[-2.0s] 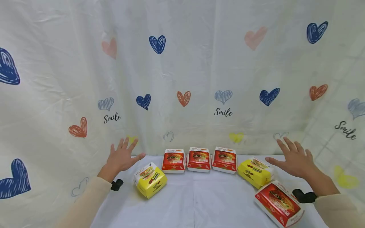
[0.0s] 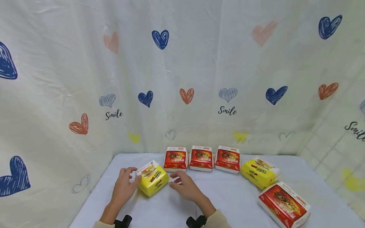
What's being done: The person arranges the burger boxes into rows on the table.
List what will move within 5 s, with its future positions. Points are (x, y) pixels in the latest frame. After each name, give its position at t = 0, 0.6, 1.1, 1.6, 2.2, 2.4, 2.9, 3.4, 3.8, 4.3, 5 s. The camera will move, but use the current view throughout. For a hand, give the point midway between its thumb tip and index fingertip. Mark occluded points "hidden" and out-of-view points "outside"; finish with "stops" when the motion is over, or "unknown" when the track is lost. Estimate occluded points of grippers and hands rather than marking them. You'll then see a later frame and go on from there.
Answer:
yellow burger box: (152, 178) (152, 178) (152, 181) (153, 184) (156, 187) (159, 188) (160, 188) (161, 190) stops
left hand: (143, 173) (144, 174) (145, 175) (147, 177) (150, 179) (153, 180) (155, 180) (157, 180) (160, 183) (161, 187) (159, 187)
right hand: (173, 181) (169, 181) (170, 183) (171, 185) (176, 188) (177, 188) (179, 187) (178, 185) stops

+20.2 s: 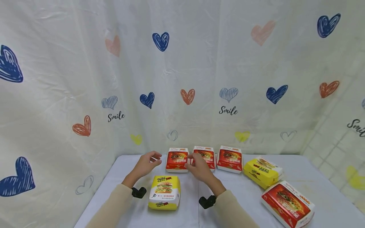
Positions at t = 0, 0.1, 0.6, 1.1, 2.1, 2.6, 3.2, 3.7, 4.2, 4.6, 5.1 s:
red burger box: (178, 160) (178, 160) (177, 160) (176, 160) (171, 162) stops
left hand: (166, 159) (167, 158) (172, 158) (174, 160) (171, 160) (171, 160) (170, 159) (168, 159) (167, 159) (169, 160) (169, 162)
right hand: (190, 162) (189, 160) (187, 162) (186, 165) (182, 163) (181, 161) (181, 162) (181, 161) (182, 161) (184, 162) (186, 162)

